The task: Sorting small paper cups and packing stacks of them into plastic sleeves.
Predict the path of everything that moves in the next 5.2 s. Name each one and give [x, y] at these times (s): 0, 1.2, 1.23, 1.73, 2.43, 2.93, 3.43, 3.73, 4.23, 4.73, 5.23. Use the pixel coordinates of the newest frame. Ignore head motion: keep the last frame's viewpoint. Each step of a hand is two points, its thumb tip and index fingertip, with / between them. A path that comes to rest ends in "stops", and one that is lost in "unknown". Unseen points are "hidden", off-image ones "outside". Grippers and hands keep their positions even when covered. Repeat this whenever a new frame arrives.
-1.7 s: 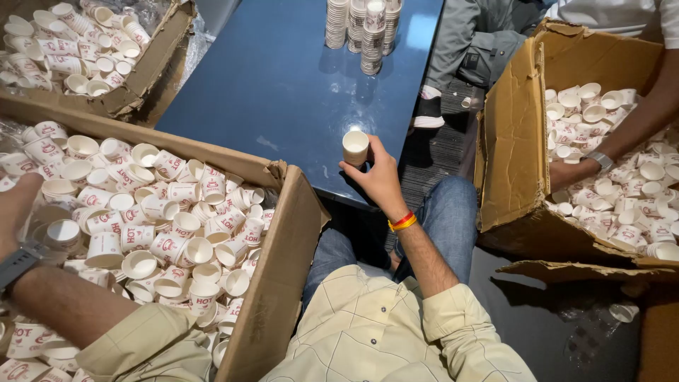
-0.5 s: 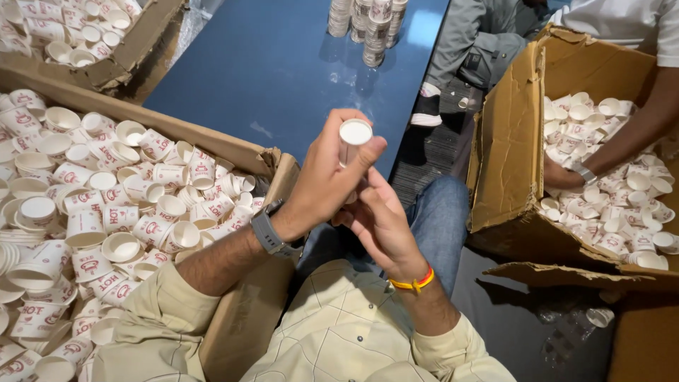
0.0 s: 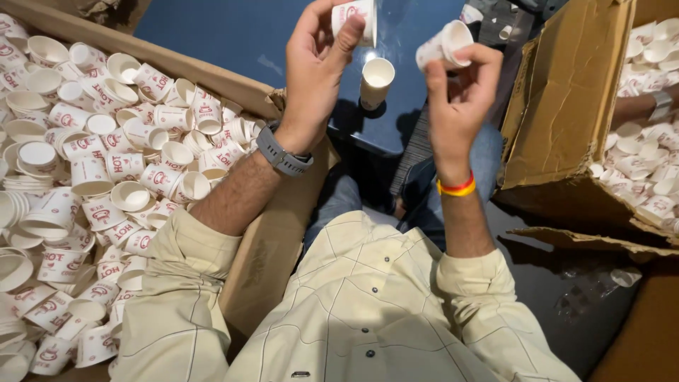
stack of white paper cups: [376, 83] [374, 78] [371, 78] [370, 81] [373, 80] [373, 81] [373, 79] [373, 79] [383, 69] stops
white paper cup with red print: [354, 21] [376, 69] [376, 69] hidden hidden hidden hidden hidden hidden hidden hidden
white paper cup with red print: hidden hidden hidden hidden hidden hidden outside [252, 88] [364, 122] [344, 47] [361, 40]
white paper cup with red print: hidden hidden hidden hidden hidden hidden hidden [286, 69] [381, 110] [415, 49] [387, 58]
left hand: [356, 26]/[356, 4] [378, 93]/[368, 54] [373, 93]/[364, 55] [106, 106]/[64, 95] [85, 100]/[66, 106] [104, 107]/[78, 85] [6, 75]/outside [289, 98]/[283, 67] [393, 122]/[406, 92] [345, 47]/[360, 13] [376, 61]/[380, 21]
right hand: [434, 65]/[453, 54] [360, 105]/[372, 71] [359, 105]/[372, 71] [351, 105]/[370, 75] [355, 105]/[373, 74] [354, 105]/[372, 76] [355, 104]/[372, 76] [354, 102]/[375, 69] [381, 130]/[409, 64] [401, 72]/[427, 35] [374, 83]/[400, 44]

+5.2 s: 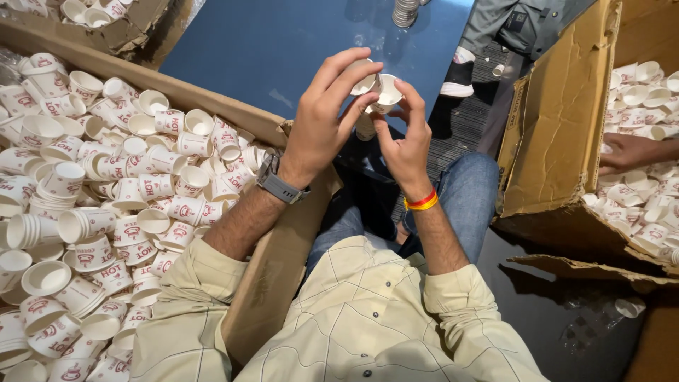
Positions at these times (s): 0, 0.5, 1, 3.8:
stack of white paper cups: [366, 126] [365, 115] [364, 104] [363, 119]
white paper cup with red print: [361, 79] [373, 97] [362, 99] hidden
left hand: [374, 96]/[378, 63] [377, 108]/[383, 76] [367, 126]/[376, 86] [346, 243]/[330, 228]
right hand: [373, 115]/[396, 81] [356, 122]/[390, 79] [350, 132]/[359, 104] outside/[661, 199]

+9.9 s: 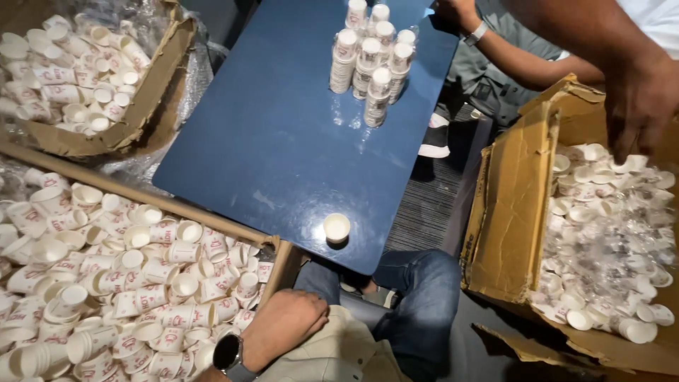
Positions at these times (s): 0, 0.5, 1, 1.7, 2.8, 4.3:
white paper cup with red print: hidden hidden hidden [195, 268] [339, 351] [286, 334]
left hand: [324, 321]/[314, 314] [319, 317]/[309, 311] [246, 300]/[243, 288] [187, 284]/[179, 272] [339, 372]/[333, 337] [292, 341]/[288, 308]

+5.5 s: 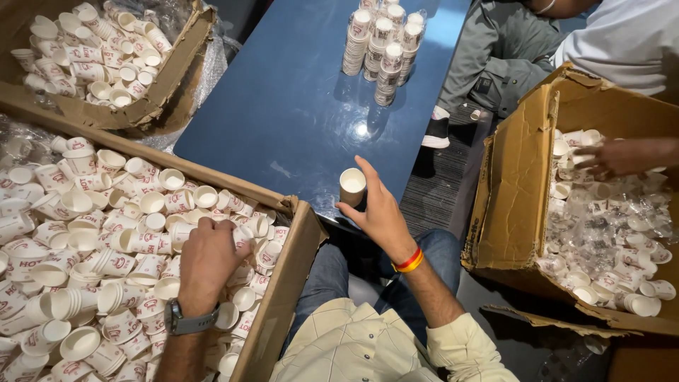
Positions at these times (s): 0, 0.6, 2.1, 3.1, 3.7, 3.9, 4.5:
white paper cup with red print: [240, 240] [305, 208] hidden hidden hidden hidden hidden
clear plastic sleeve: hidden hidden hidden outside [373, 290] [415, 268] [399, 239]
left hand: [252, 246]/[230, 231] [316, 223]/[306, 190] [132, 187]/[130, 182] outside [374, 260]/[380, 258] [380, 301]/[390, 255] [340, 224]/[355, 222]
right hand: [337, 205]/[358, 158] [356, 205]/[393, 160] [381, 264]/[399, 236] [359, 258]/[372, 229] [412, 259]/[414, 250] [445, 244]/[452, 239] [450, 242]/[451, 235]

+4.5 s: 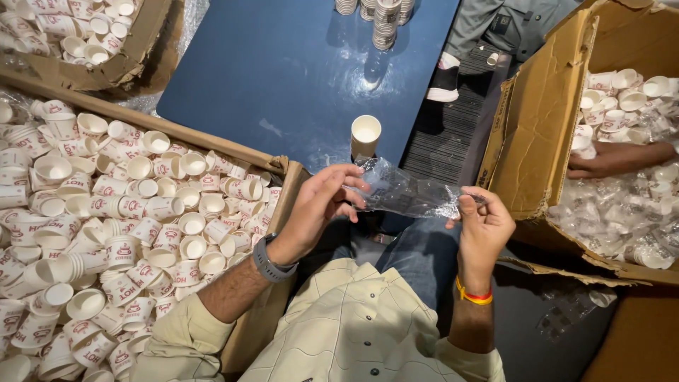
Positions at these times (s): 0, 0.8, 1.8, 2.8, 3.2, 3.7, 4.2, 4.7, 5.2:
stack of white paper cups: [365, 138] [365, 138] [365, 138] [365, 138] [362, 132] [412, 118] [378, 158] [350, 194] [336, 193]
clear plastic sleeve: [408, 193] [384, 210] [358, 251] [368, 255] [334, 174] [333, 176] [345, 195] [338, 203] [328, 200]
left hand: [344, 178]/[361, 175] [369, 215]/[365, 205] [374, 229]/[377, 206] [368, 274]/[374, 259] [359, 191]/[347, 164] [358, 188]/[338, 161] [375, 211]/[362, 158] [368, 217]/[362, 184] [359, 208]/[352, 184]
right hand: [464, 194]/[465, 188] [396, 220]/[402, 194] [364, 272]/[368, 259] [380, 267]/[361, 229] [360, 149]/[406, 98] [370, 143]/[394, 111] [341, 197]/[359, 144] [333, 199]/[336, 168] [316, 220]/[317, 178]

